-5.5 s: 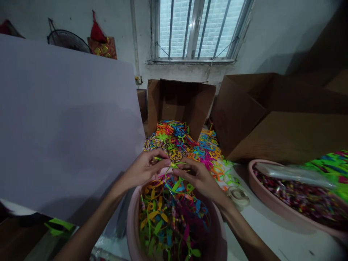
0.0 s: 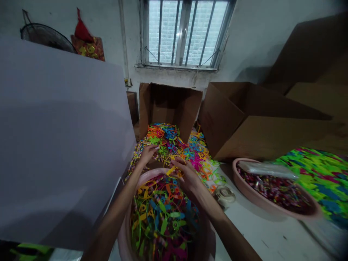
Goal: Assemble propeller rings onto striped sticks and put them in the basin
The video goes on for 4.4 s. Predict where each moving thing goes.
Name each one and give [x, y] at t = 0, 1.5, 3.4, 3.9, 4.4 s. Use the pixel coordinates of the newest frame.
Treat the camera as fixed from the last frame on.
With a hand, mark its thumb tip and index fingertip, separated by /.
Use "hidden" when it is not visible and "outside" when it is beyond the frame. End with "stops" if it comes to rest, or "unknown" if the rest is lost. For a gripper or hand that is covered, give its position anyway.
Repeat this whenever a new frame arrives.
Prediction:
yellow propeller ring: [176, 168] [185, 218] [178, 240] stops
striped stick: [155, 148] [159, 198] hidden hidden hidden
left hand: [161, 148]/[159, 147] [166, 201]/[166, 200] [146, 174]/[147, 172] [152, 170]/[150, 166] [153, 156]/[152, 154]
right hand: [173, 164]/[172, 163] [173, 208]/[179, 216] [170, 170]/[170, 169] [163, 157]/[164, 154] [169, 145]/[170, 146]

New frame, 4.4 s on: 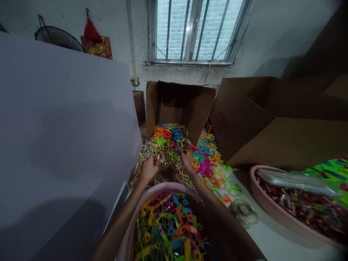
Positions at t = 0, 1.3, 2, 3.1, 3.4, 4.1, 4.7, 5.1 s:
green propeller ring: [174, 155] [184, 219] [185, 230] [184, 231] [184, 231] [184, 231] hidden hidden
striped stick: [156, 159] [158, 203] [161, 216] hidden hidden hidden hidden hidden
green propeller ring: hidden hidden hidden hidden [174, 155] [171, 174] [187, 218] [188, 230]
striped stick: hidden hidden hidden hidden hidden [155, 173] [161, 198] [164, 203]
left hand: [159, 159]/[158, 157] [168, 204]/[170, 210] [171, 219]/[170, 229] unknown
right hand: [177, 148]/[178, 148] [173, 215]/[177, 222] [173, 230]/[177, 236] [171, 154]/[172, 153] [172, 153]/[173, 151] [172, 168]/[172, 170] [180, 208]/[181, 209] [179, 219]/[181, 226]

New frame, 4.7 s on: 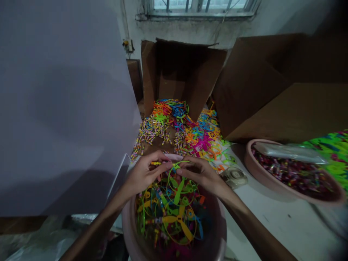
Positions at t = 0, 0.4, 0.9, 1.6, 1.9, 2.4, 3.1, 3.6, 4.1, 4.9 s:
green propeller ring: [182, 179] [183, 188] [178, 191] [184, 169] [184, 169] [184, 169] [184, 169] [184, 169] hidden hidden
striped stick: [158, 164] [161, 168] [161, 174] hidden hidden hidden hidden hidden hidden hidden
orange propeller ring: hidden hidden hidden [192, 136] [190, 136] [191, 131] [193, 122] [192, 123] [182, 154] [192, 190]
striped stick: hidden hidden hidden hidden hidden hidden [158, 130] [164, 129] [155, 138] [155, 173]
left hand: [172, 164]/[171, 165] [173, 171]/[164, 177] [171, 177]/[166, 182] [175, 146]/[174, 146] [177, 146]/[176, 147] [173, 139]/[173, 137] [163, 127]/[163, 129] [169, 124]/[168, 129] [166, 134]/[161, 133] [171, 178]/[171, 181]
right hand: [177, 171]/[177, 172] [175, 180]/[177, 186] [171, 183]/[173, 190] [186, 137]/[190, 134] [188, 140]/[192, 138] unknown

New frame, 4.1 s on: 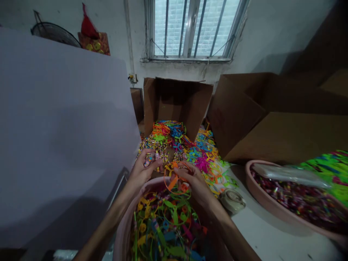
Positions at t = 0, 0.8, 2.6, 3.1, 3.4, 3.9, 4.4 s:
orange propeller ring: [178, 178] [187, 218] [193, 254] stops
striped stick: [154, 161] [153, 199] hidden hidden hidden hidden hidden
yellow propeller ring: hidden hidden [173, 165] [172, 166] [172, 187] [176, 204] [179, 208]
striped stick: hidden hidden [135, 191] [131, 189] [148, 193] [148, 199] [151, 202]
left hand: [163, 158]/[159, 156] [168, 204]/[168, 208] [142, 183]/[141, 200] [143, 186]/[141, 188] [157, 190]/[160, 186] [157, 195]/[158, 195] [158, 197]/[155, 207]
right hand: [174, 169]/[176, 168] [175, 205]/[178, 211] [167, 160]/[169, 161] [169, 156]/[170, 155] [171, 177]/[169, 180] [170, 202]/[169, 194] [171, 207]/[170, 202]

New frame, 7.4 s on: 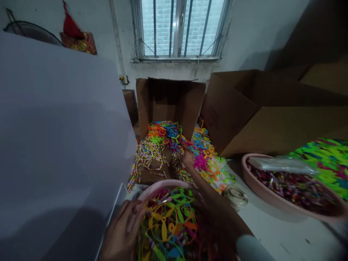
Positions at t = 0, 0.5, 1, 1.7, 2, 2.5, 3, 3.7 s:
blue propeller ring: hidden [181, 152] [181, 164] [179, 203] [182, 213] [188, 228] [188, 239] [184, 240]
striped stick: hidden hidden [135, 209] [151, 200] [155, 209] [156, 220] [160, 230] hidden

